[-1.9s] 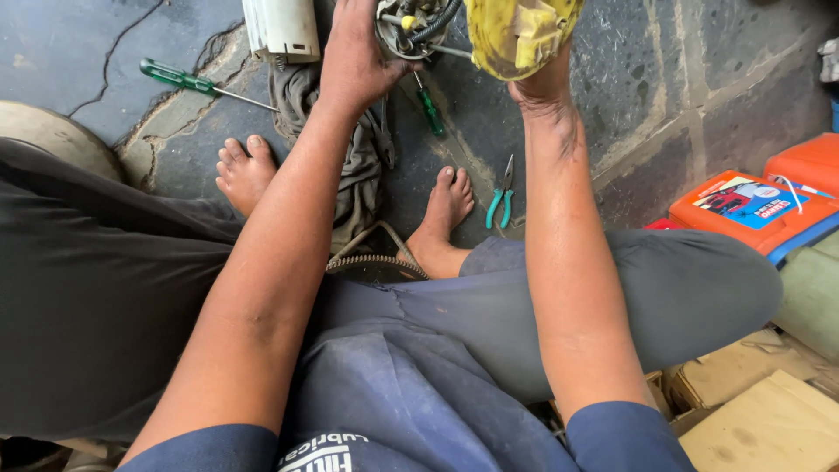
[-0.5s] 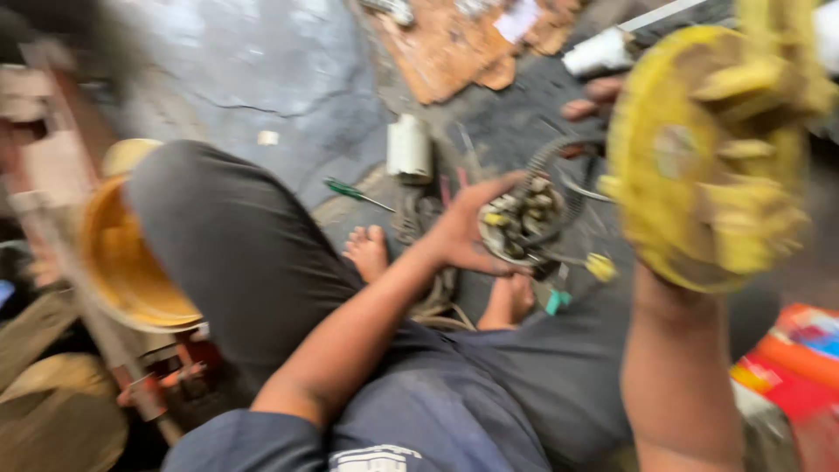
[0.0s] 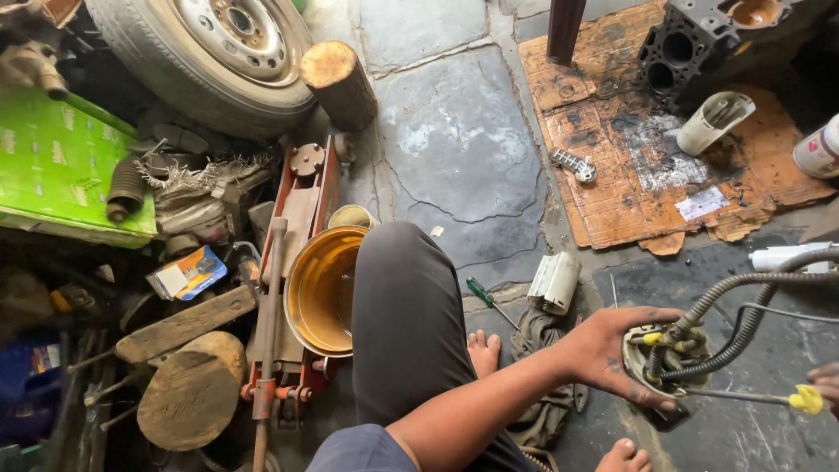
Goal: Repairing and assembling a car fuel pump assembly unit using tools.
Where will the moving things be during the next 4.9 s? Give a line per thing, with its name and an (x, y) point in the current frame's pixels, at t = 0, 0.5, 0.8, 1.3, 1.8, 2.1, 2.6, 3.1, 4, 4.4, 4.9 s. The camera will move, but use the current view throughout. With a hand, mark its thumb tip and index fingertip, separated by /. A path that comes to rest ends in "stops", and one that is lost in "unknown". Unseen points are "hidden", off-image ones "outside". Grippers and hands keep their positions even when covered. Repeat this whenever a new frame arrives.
fuel pump assembly with yellow flange: (669, 357) (682, 382) (697, 388) (662, 356) (682, 376) (695, 363) (723, 333) (691, 324) (701, 341) (679, 337) (709, 351)
left hand: (659, 408)/(681, 323) (662, 426)/(695, 357) (679, 424)/(701, 363) (670, 397)/(681, 336) (676, 416)/(684, 359) (671, 398)/(693, 350) (702, 359)/(717, 322) (703, 362)/(690, 287) (730, 378)/(738, 302) (701, 362)/(706, 319) (707, 385)/(729, 286)

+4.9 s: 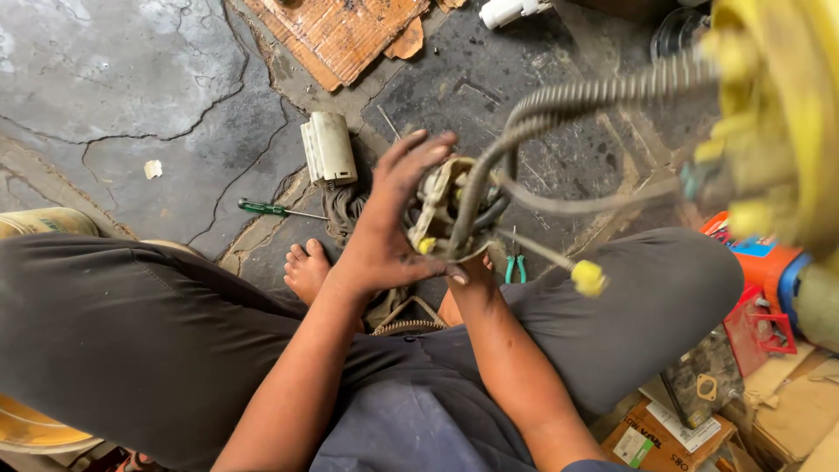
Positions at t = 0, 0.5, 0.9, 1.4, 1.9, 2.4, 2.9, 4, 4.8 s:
fuel pump assembly with yellow flange: (456, 207) (431, 202) (444, 211) (459, 250) (378, 182) (349, 177) (358, 175) (356, 163) (359, 170)
left hand: (464, 266)/(429, 149) (445, 247)/(411, 149) (448, 258)/(431, 161) (434, 233)/(428, 175) (404, 253)/(378, 169) (356, 244)/(326, 173) (356, 236)/(324, 151) (357, 216)/(335, 150) (406, 244)/(365, 161)
right hand: (464, 196)/(453, 169) (495, 216)/(481, 185) (467, 217)/(482, 194) (505, 190)/(533, 157) (532, 174)/(540, 141) (420, 252)/(451, 165) (426, 243)/(443, 180) (409, 228)/(452, 191) (430, 212)/(442, 175)

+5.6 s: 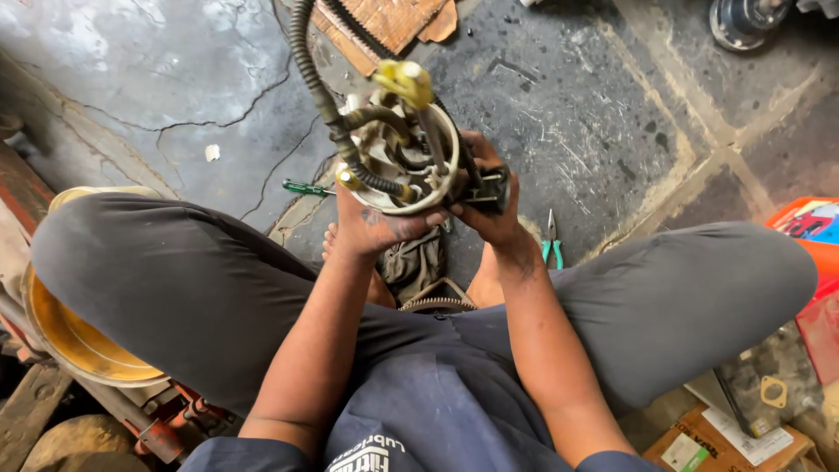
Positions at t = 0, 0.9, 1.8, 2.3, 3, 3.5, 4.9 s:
fuel pump assembly with yellow flange: (400, 155) (371, 130) (398, 125) (268, 125) (273, 122) (303, 138) (320, 159)
cream plastic pump reservoir cup: (369, 112) (369, 112) (369, 112) (369, 112) (424, 120) (440, 146) (424, 217)
left hand: (433, 220)/(410, 147) (389, 180)/(365, 125) (408, 170)/(370, 109) (292, 163)/(245, 119) (289, 153)/(251, 106) (320, 160)/(292, 115) (318, 205)/(316, 131)
right hand: (447, 207)/(444, 172) (447, 190)/(465, 176) (474, 186)/(475, 131) (387, 173)/(373, 115) (466, 126)/(447, 117) (513, 146)/(451, 124) (460, 171)/(415, 159)

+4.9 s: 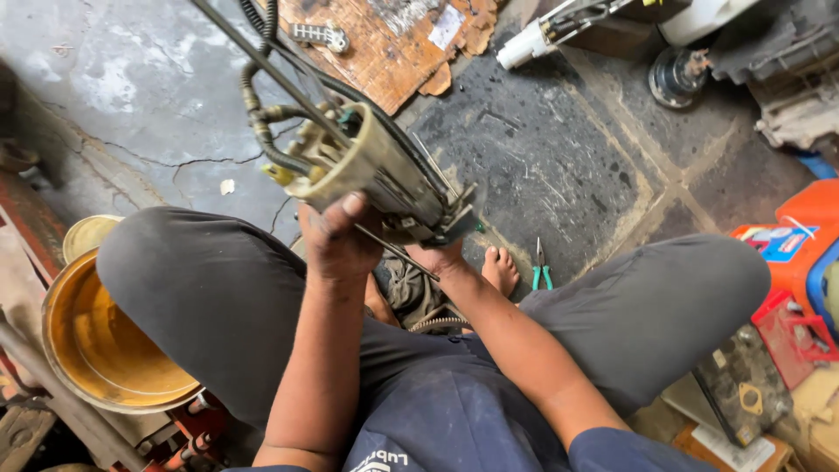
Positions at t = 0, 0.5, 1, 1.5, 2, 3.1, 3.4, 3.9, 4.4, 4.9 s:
fuel pump assembly with yellow flange: (354, 164) (346, 167) (282, 162) (359, 181) (367, 207) (339, 170) (284, 159) (230, 165) (353, 166) (387, 165)
cream plastic pump reservoir cup: (430, 226) (451, 176) (440, 188) (445, 177) (457, 184) (445, 190) (436, 185) (438, 183) (452, 163) (436, 173)
left hand: (354, 199)/(348, 143) (370, 215)/(340, 153) (291, 209)/(256, 134) (391, 238)/(350, 177) (400, 270)/(378, 214) (360, 218)/(329, 160) (280, 190)/(256, 150) (243, 174)/(189, 156) (387, 181)/(301, 150) (417, 205)/(335, 142)
right hand: (450, 197)/(410, 186) (471, 194)/(451, 172) (472, 192)/(455, 172) (469, 198)/(453, 178) (484, 196)/(470, 164) (467, 199)/(459, 161) (456, 212)/(475, 172) (451, 210)/(478, 169) (467, 181)/(456, 171) (456, 183)/(441, 174)

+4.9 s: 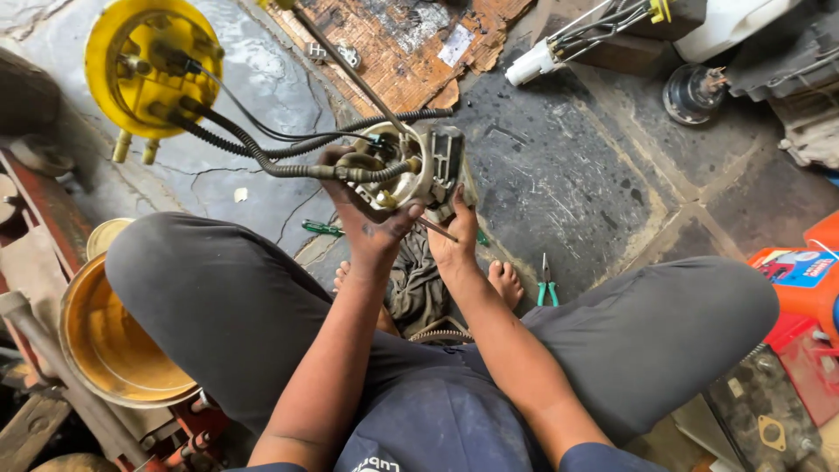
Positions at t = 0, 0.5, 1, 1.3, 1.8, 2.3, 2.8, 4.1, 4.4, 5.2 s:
fuel pump assembly with yellow flange: (387, 168) (390, 173) (326, 156) (330, 159) (342, 166) (325, 168) (331, 168) (342, 157) (349, 160) (352, 161)
cream plastic pump reservoir cup: (443, 177) (440, 202) (471, 165) (467, 169) (453, 165) (466, 177) (465, 170) (426, 197) stops
long green-handled screwdriver: (481, 237) (481, 237) (481, 237) (481, 237) (481, 237) (481, 237) hidden (477, 187) (471, 180) (471, 209)
left hand: (414, 207)/(337, 145) (422, 218)/(348, 148) (350, 187)/(266, 143) (364, 191)/(277, 156) (384, 195)/(293, 159) (362, 191)/(269, 166) (375, 190)/(287, 167) (383, 178)/(301, 156) (392, 178)/(308, 157) (396, 184)/(309, 157)
right hand: (462, 187)/(448, 178) (454, 197)/(443, 182) (482, 186)/(463, 173) (470, 187)/(456, 171) (454, 192)/(429, 179) (454, 194)/(448, 176) (453, 195)/(460, 174) (484, 219)/(482, 221) (473, 220)/(472, 204) (466, 235)/(458, 220)

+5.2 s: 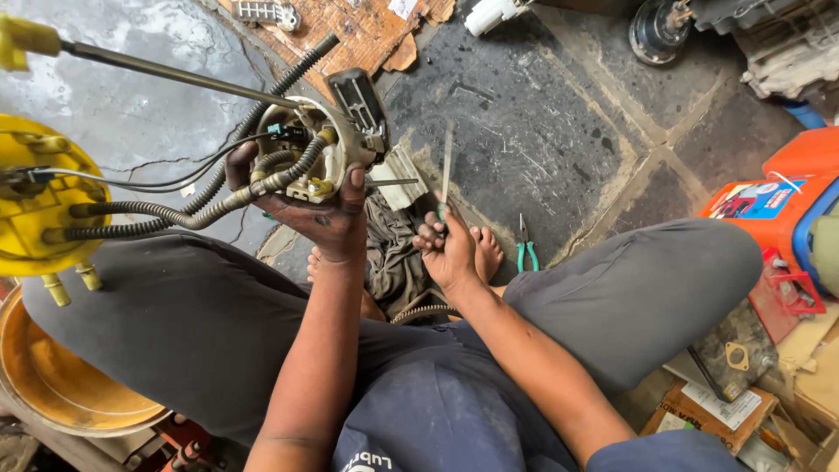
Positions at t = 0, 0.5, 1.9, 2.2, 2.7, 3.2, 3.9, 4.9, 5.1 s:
fuel pump assembly with yellow flange: (304, 151) (315, 147) (329, 152) (326, 152) (330, 154) (332, 153) (340, 172) (325, 136) (321, 138)
long green-handled screwdriver: (446, 184) (411, 154) (414, 148) (416, 146) (440, 159) (515, 145) (97, 172) (460, 172) (448, 161)
left hand: (360, 173)/(252, 150) (364, 174)/(257, 149) (381, 176)/(287, 150) (380, 175)/(284, 147) (380, 176)/(285, 148) (384, 176)/(289, 146) (412, 189)/(337, 145) (374, 163)/(286, 127) (374, 162)/(279, 127)
right hand: (442, 209)/(433, 193) (427, 216)/(413, 193) (422, 204)/(410, 179) (422, 207)/(410, 179) (432, 202)/(419, 183) (446, 196)/(447, 189) (236, 182)/(245, 154) (451, 204)/(467, 192) (439, 206)/(463, 184)

